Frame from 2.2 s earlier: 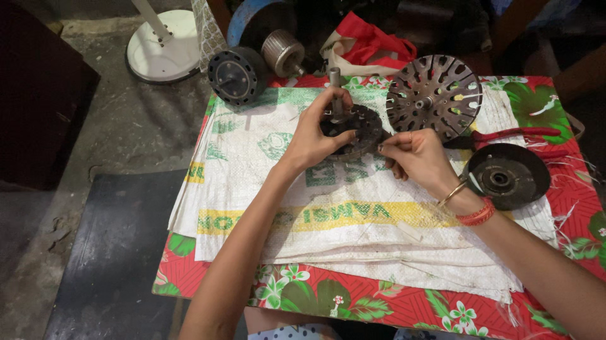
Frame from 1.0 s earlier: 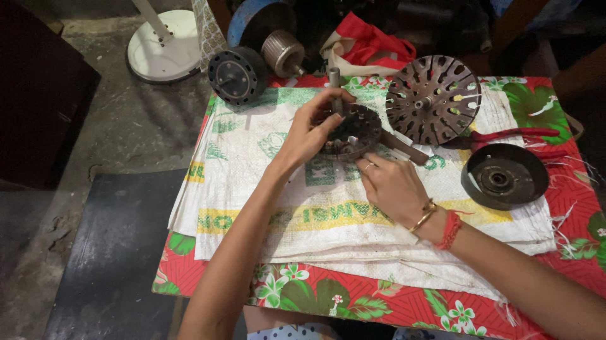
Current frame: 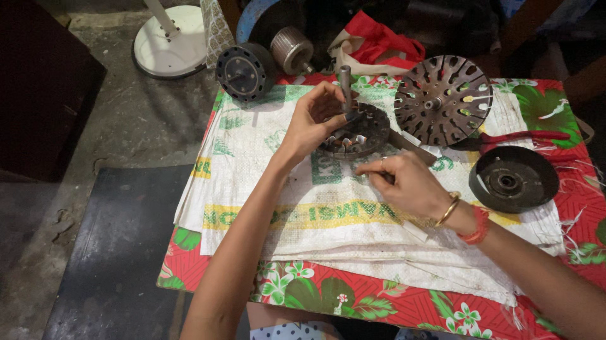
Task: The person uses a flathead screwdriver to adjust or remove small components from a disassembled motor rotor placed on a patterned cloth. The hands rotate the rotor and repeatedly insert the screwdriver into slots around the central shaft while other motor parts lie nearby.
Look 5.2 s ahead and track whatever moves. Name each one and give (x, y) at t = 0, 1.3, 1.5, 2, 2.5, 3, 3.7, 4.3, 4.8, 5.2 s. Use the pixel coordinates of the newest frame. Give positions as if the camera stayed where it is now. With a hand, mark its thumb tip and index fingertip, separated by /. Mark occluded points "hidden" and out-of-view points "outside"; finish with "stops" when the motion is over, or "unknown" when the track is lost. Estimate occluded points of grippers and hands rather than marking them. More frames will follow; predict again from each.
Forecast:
left hand: (347, 120)/(342, 102) (363, 135)/(337, 96) (356, 127)/(335, 99) (357, 128)/(335, 98) (356, 129)/(335, 99) (358, 128)/(334, 99) (358, 131)/(335, 99) (349, 125)/(333, 100) stops
right hand: (371, 176)/(358, 171) (385, 148)/(368, 147) (388, 148)/(371, 149) (417, 129)/(400, 127) (460, 106)/(441, 123) (426, 121)/(423, 112) (386, 164)/(388, 165) (370, 199)/(357, 177) (377, 176)/(363, 172) (378, 154)/(358, 141)

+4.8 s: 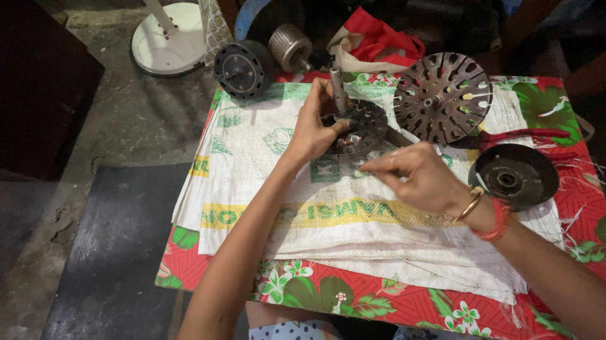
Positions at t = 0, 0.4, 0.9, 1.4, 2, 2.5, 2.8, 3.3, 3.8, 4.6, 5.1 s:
left hand: (349, 123)/(335, 96) (351, 125)/(335, 96) (361, 135)/(333, 96) (366, 137)/(338, 94) (362, 137)/(342, 93) (351, 127)/(343, 98) (351, 128)/(339, 83) (352, 126)/(341, 83) (351, 126)/(343, 85) (349, 147)/(348, 99) (353, 141)/(346, 103)
right hand: (376, 174)/(363, 170) (377, 152)/(357, 139) (384, 145)/(367, 129) (388, 141)/(387, 134) (388, 151)/(387, 144) (367, 176)/(362, 168) (360, 185)/(350, 167) (365, 177)/(355, 172) (373, 172)/(361, 171) (393, 143)/(359, 136) (387, 147)/(381, 136)

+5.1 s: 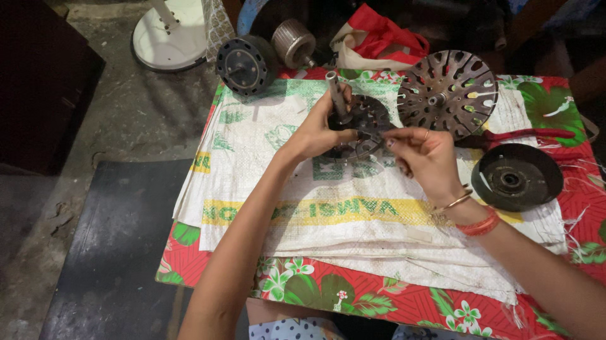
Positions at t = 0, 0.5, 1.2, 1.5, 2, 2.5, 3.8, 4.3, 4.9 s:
left hand: (356, 138)/(350, 100) (355, 140)/(350, 103) (349, 123)/(346, 103) (349, 123)/(346, 102) (350, 122)/(349, 97) (352, 126)/(350, 98) (358, 142)/(349, 106) (350, 134)/(342, 108) (352, 133)/(350, 107)
right hand: (391, 145)/(385, 134) (383, 158)/(382, 152) (362, 185)/(353, 165) (367, 179)/(352, 167) (375, 172)/(357, 165) (392, 156)/(355, 151) (385, 151)/(384, 147) (374, 163)/(373, 160) (364, 173)/(354, 165)

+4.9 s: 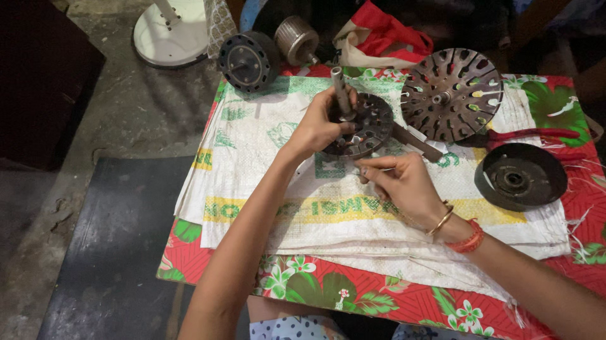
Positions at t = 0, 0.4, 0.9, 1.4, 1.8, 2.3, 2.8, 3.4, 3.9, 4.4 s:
left hand: (355, 132)/(352, 106) (321, 99)/(328, 73) (333, 128)/(345, 86) (335, 128)/(353, 88) (338, 123)/(351, 85) (335, 121)/(351, 82) (361, 136)/(361, 112) (364, 133)/(351, 107) (363, 134)/(348, 110) (360, 126)/(353, 110)
right hand: (366, 173)/(357, 165) (376, 167)/(366, 159) (385, 156)/(379, 156) (380, 169)/(374, 170) (387, 151)/(373, 151) (400, 141)/(380, 133) (398, 141)/(380, 131) (395, 148)/(391, 132) (391, 153)/(391, 145) (378, 163)/(374, 157)

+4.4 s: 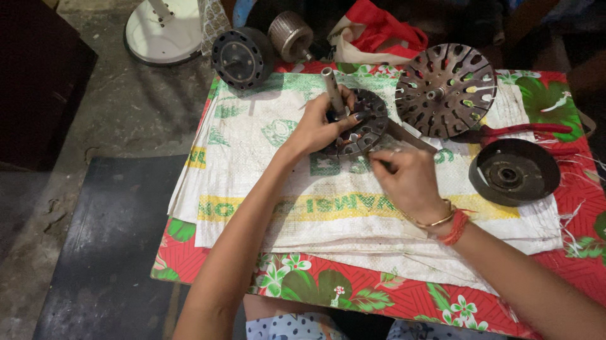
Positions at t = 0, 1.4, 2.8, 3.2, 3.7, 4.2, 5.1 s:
left hand: (356, 123)/(349, 106) (352, 135)/(353, 101) (358, 133)/(350, 111) (353, 135)/(349, 112) (350, 126)/(345, 107) (349, 126)/(345, 108) (347, 138)/(352, 102)
right hand: (374, 160)/(371, 154) (378, 168)/(359, 140) (383, 155)/(382, 151) (374, 166)/(369, 159) (365, 184)/(359, 164) (375, 173)/(361, 163) (389, 168)/(362, 142)

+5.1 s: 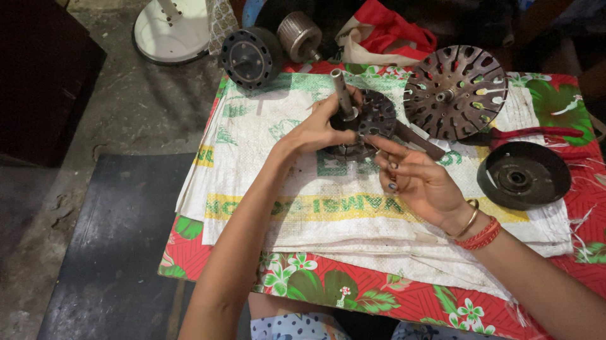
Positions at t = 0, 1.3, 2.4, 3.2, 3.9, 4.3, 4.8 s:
left hand: (354, 138)/(359, 102) (360, 133)/(347, 115) (359, 133)/(348, 117) (354, 128)/(353, 113) (354, 133)/(356, 108) (352, 138)/(356, 107) (361, 152)/(356, 106)
right hand: (396, 169)/(369, 142) (417, 155)/(406, 169) (397, 159)/(397, 149) (376, 180)/(364, 169) (392, 174)/(370, 165) (392, 174)/(372, 164) (406, 169)/(369, 145)

